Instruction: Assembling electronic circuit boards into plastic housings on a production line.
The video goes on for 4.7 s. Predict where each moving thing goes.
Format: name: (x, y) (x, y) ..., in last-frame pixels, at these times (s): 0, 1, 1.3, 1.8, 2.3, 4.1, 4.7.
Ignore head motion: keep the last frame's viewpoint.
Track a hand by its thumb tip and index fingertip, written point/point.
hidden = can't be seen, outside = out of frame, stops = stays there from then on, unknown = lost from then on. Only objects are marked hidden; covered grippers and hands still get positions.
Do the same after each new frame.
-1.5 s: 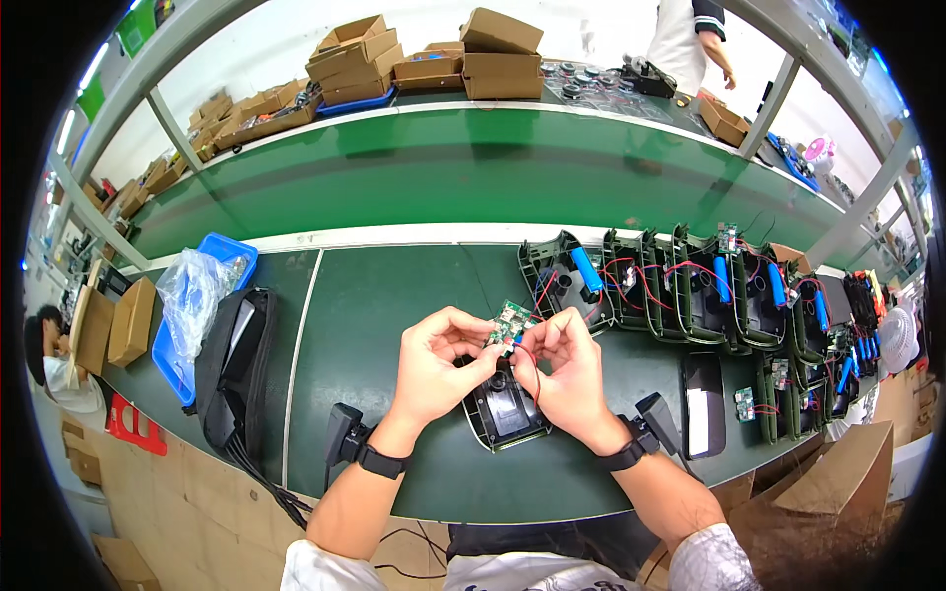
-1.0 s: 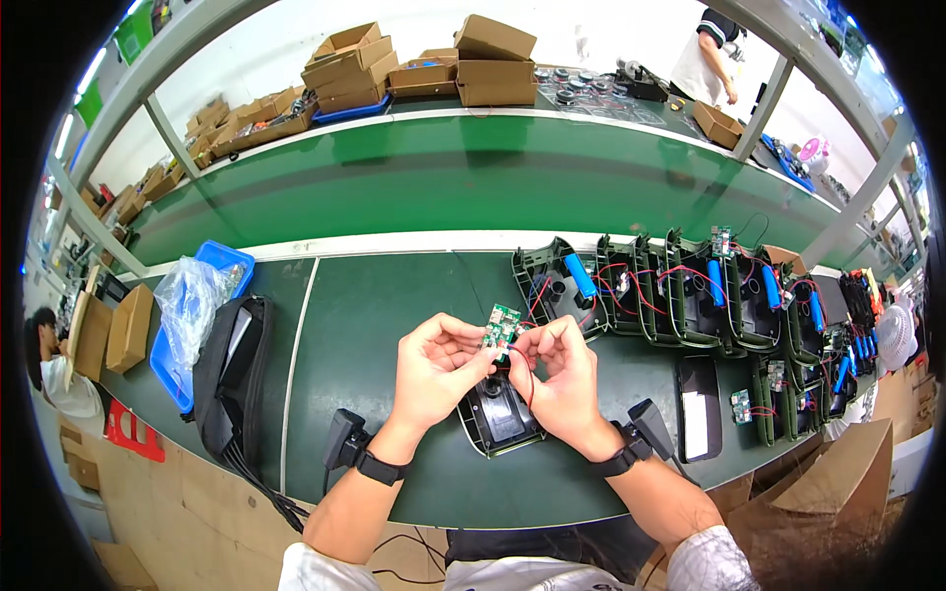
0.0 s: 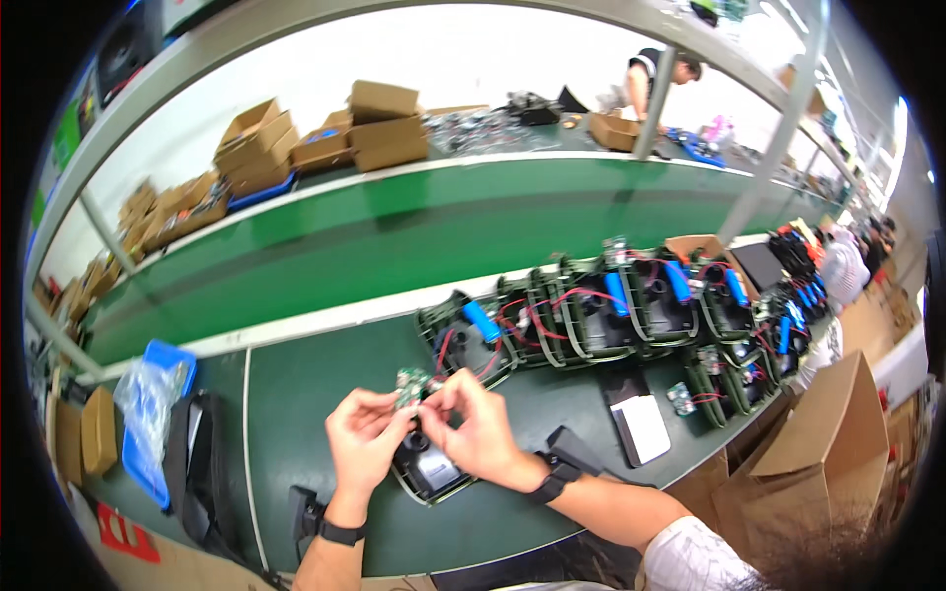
green circuit board with red wires: (412, 389) (420, 384) (417, 383) (421, 403) (426, 400) (415, 409) (418, 408)
left hand: (406, 409)/(394, 400) (406, 407)/(397, 397) (403, 400)/(399, 381) (415, 404)/(418, 389) (423, 400)/(427, 386) (409, 405)/(414, 389) (411, 410)/(415, 396)
right hand: (423, 407)/(448, 404) (426, 405)/(446, 396) (445, 404)/(441, 373) (439, 419)/(431, 408) (440, 416)/(432, 403) (431, 420)/(428, 408) (432, 427)/(428, 414)

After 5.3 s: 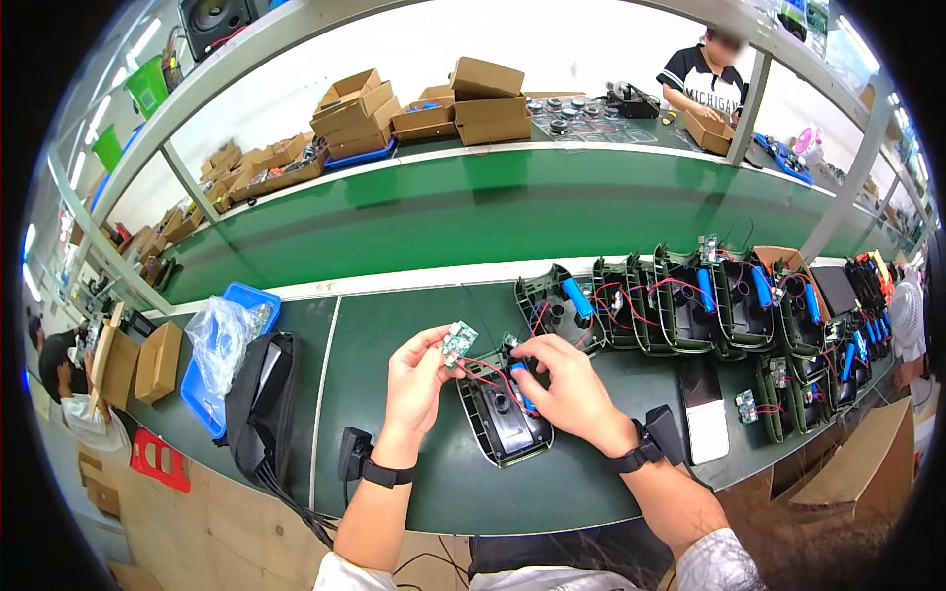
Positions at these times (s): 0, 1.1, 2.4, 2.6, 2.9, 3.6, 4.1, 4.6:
green circuit board with red wires: (458, 343) (473, 337) (462, 343) (490, 351) (520, 372) (534, 372) (515, 374) (515, 371)
dark green plastic housing with blue battery: (504, 414) (492, 411) (497, 411) (522, 424) stops
green circuit board with red wires: (510, 344) (510, 344) (510, 344) (494, 330) stops
left hand: (444, 351)/(454, 328) (461, 348)/(473, 341) (451, 352)/(459, 344) (472, 359)/(482, 354) (500, 378)/(511, 369) (524, 393)/(524, 357) (515, 392)/(510, 344) (516, 387)/(509, 343)
right hand: (525, 371)/(522, 354) (518, 388)/(517, 361) (512, 366)/(493, 324) (523, 332)/(521, 320) (558, 342)/(543, 324) (555, 370)/(557, 363) (550, 371)/(551, 364) (546, 380)/(550, 375)

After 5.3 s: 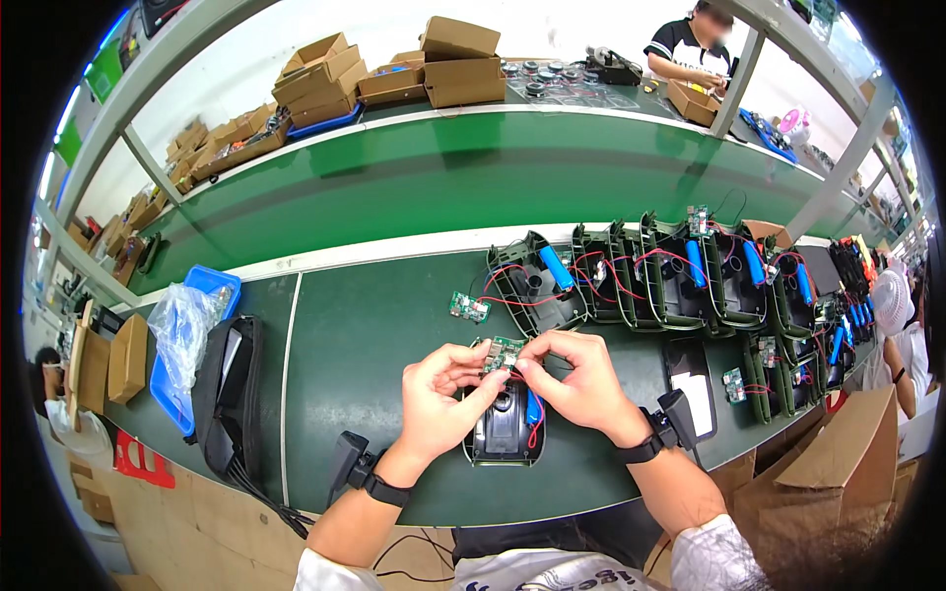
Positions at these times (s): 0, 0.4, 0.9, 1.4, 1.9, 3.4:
green circuit board with red wires: (504, 356) (498, 354) (492, 364) (491, 370) (462, 339) (565, 408)
dark green plastic housing with blue battery: (504, 415) (504, 415) (504, 415) (504, 415) (504, 415) (653, 399)
left hand: (499, 377)/(489, 349) (494, 372)/(492, 336) (495, 375)/(500, 347) (496, 378)/(502, 354) (458, 347)/(458, 324) (518, 401)/(520, 360)
right hand: (522, 366)/(525, 363) (527, 361)/(527, 347) (522, 382)/(510, 367) (517, 384)/(511, 371) (550, 344)/(547, 315) (602, 432)/(672, 382)

